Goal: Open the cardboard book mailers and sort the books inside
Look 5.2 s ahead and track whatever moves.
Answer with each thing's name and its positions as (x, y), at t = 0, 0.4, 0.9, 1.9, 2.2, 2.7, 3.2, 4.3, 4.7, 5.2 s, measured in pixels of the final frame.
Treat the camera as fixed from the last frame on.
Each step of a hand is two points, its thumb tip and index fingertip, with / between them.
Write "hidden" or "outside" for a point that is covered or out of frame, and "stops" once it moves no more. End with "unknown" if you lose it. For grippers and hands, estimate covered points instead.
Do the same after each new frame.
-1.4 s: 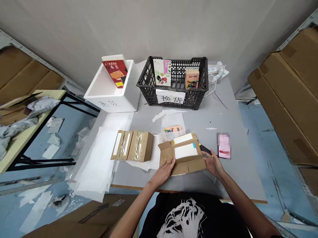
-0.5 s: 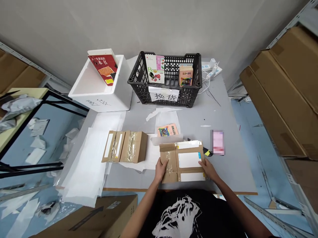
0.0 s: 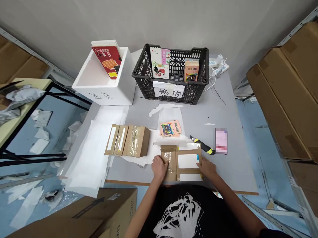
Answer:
flattened cardboard mailer with white labels: (182, 163) (182, 168) (182, 168) (201, 167) (209, 166) (85, 139) (88, 144) (94, 143) stops
taped brown cardboard book mailer: (137, 141) (137, 141) (139, 141) (149, 145) (149, 147) (149, 153) (149, 153) (150, 146) stops
black and yellow utility knife: (203, 145) (203, 145) (203, 145) (203, 145) (203, 145) (203, 145) (203, 145) (200, 149) (163, 143) (159, 145)
white foam wrapping sheet: (171, 142) (171, 146) (173, 146) (170, 154) stops
left hand: (166, 160)/(161, 159) (146, 146)/(147, 145) (133, 147)/(129, 142) (148, 158)/(141, 143) (139, 155)/(136, 142) (57, 156)/(59, 155) (87, 156)/(78, 151) (147, 158)/(138, 141) (147, 162)/(137, 144) (147, 161)/(137, 143)
right hand: (199, 163)/(203, 163) (190, 138)/(189, 138) (146, 146)/(147, 142) unknown

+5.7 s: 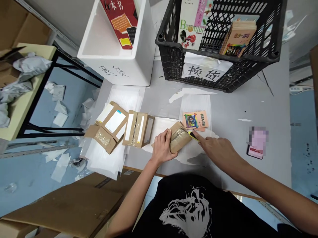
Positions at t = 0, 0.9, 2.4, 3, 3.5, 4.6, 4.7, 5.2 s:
taped brown cardboard book mailer: (178, 138) (179, 136) (168, 131) (175, 135) (176, 136) (176, 136) (176, 136) (170, 132)
black and yellow utility knife: (192, 135) (194, 134) (199, 134) (175, 135) (178, 153) (208, 167) (209, 165) (191, 143)
left hand: (176, 150)/(171, 129) (177, 149)/(173, 128) (174, 135)/(158, 125) (167, 135)/(163, 129) (166, 136)/(163, 129) (177, 146)/(189, 142) (176, 149)/(188, 138) (177, 145)/(166, 123)
right hand: (206, 145)/(194, 131) (206, 146)/(193, 133) (204, 146)/(202, 130) (181, 145)/(176, 131) (182, 163)/(177, 148) (210, 167)/(210, 150) (210, 166)/(211, 149) (199, 153)/(194, 137)

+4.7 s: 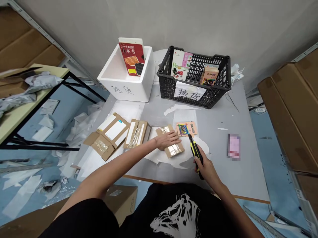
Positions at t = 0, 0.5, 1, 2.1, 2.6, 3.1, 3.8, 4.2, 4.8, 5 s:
taped brown cardboard book mailer: (170, 141) (166, 136) (165, 138) (166, 137) (168, 138) (169, 138) (173, 145) (174, 148) (173, 150) (170, 150)
black and yellow utility knife: (196, 156) (182, 136) (181, 135) (182, 135) (185, 141) (192, 146) (198, 135) (198, 139) stops
left hand: (171, 149)/(180, 141) (171, 146)/(163, 128) (169, 147)/(158, 130) (168, 147)/(159, 129) (168, 148)/(160, 130) (170, 147)/(163, 130) (181, 149)/(169, 136) (172, 146)/(170, 136) (165, 146)/(168, 140) (163, 142)/(164, 145)
right hand: (196, 156)/(197, 145) (188, 146)/(184, 135) (187, 143)/(181, 135) (187, 142)/(181, 135) (191, 148)/(184, 141) (198, 151)/(191, 143) (193, 144)/(194, 139) (176, 146)/(183, 142) (178, 147)/(183, 141) (178, 148)/(183, 141)

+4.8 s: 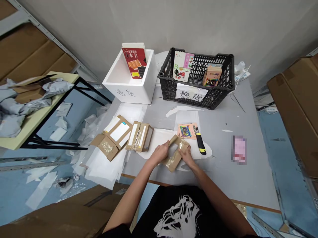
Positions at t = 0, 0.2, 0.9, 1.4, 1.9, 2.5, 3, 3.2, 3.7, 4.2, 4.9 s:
taped brown cardboard book mailer: (174, 152) (171, 152) (174, 152) (175, 151) (175, 151) (172, 153) (172, 138) (175, 127) (180, 118) (177, 121) (174, 131)
book wrapped in white foam: (173, 151) (172, 151) (177, 151) (175, 150) (176, 150) (172, 151) (173, 136) hidden hidden hidden (182, 123)
left hand: (165, 148)/(169, 142) (164, 144)/(165, 147) (161, 150)/(163, 152) (160, 153)/(163, 155) (167, 143)/(170, 135) (162, 140)/(161, 145) (153, 137)/(154, 141) (157, 132)/(160, 133) (160, 127)/(165, 126) (162, 127)/(163, 125) (158, 130)/(157, 131)
right hand: (179, 149)/(185, 143) (179, 150)/(185, 143) (184, 145)/(181, 141) (191, 153)/(188, 151) (188, 149)/(188, 145) (179, 156)/(187, 143) (191, 142)/(191, 129) (194, 128)/(191, 120) (197, 110)/(194, 111) (193, 122)/(191, 124) (193, 140)/(197, 126)

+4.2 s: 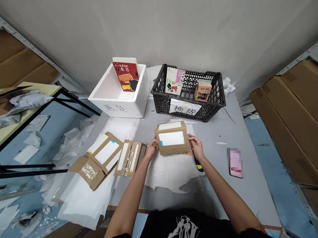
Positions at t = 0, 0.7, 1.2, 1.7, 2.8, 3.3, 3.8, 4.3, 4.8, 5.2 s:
taped brown cardboard book mailer: (173, 138) (171, 151) (173, 186) (174, 187) (174, 179) stops
black and yellow utility knife: (198, 163) (198, 163) (198, 163) (198, 163) (183, 172) (176, 178) (176, 180) (191, 199) (199, 208) (209, 195)
left hand: (158, 145)/(158, 143) (153, 151)/(153, 151) (150, 169)/(154, 164) (166, 184)/(163, 172) (169, 169)/(168, 164) (164, 172)/(164, 168) (164, 173)/(164, 170) (164, 173)/(163, 170) (163, 173)/(162, 171) (160, 180)/(158, 172)
right hand: (190, 139)/(188, 140) (192, 161)/(195, 146) (195, 193)/(194, 185) (193, 201)/(193, 201) (187, 180)/(184, 166) (185, 187)/(177, 172) (184, 192)/(176, 176) (205, 219)/(193, 199) (217, 230)/(201, 205) (214, 207)/(210, 189)

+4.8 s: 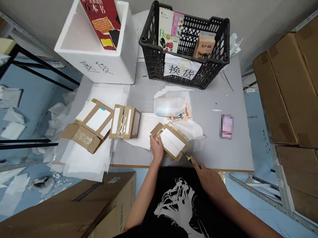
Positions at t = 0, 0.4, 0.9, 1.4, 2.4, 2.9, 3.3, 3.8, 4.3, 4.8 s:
taped brown cardboard book mailer: (170, 140) (170, 141) (173, 141) (167, 136) (168, 136) (169, 138) (168, 138) (171, 138) (159, 138) (161, 143)
black and yellow utility knife: (191, 160) (201, 150) (205, 150) (186, 136) (190, 140) (192, 144) (194, 151) (202, 153) (191, 139) (194, 142)
left hand: (158, 136)/(157, 135) (155, 141)/(152, 135) (171, 151)/(178, 134) (164, 146)/(161, 127) (165, 148)/(165, 131) (166, 150)/(167, 133) (166, 150)/(168, 133) (171, 147)/(169, 129) (163, 138)/(148, 131) (158, 144)/(172, 142)
right hand: (205, 173)/(192, 158) (204, 158)/(202, 146) (206, 147)/(203, 139) (188, 137)/(183, 128) (193, 143)/(187, 137) (196, 148)/(189, 140) (198, 154)/(191, 146) (208, 157)/(202, 147) (193, 139)/(189, 129) (193, 139)/(190, 131)

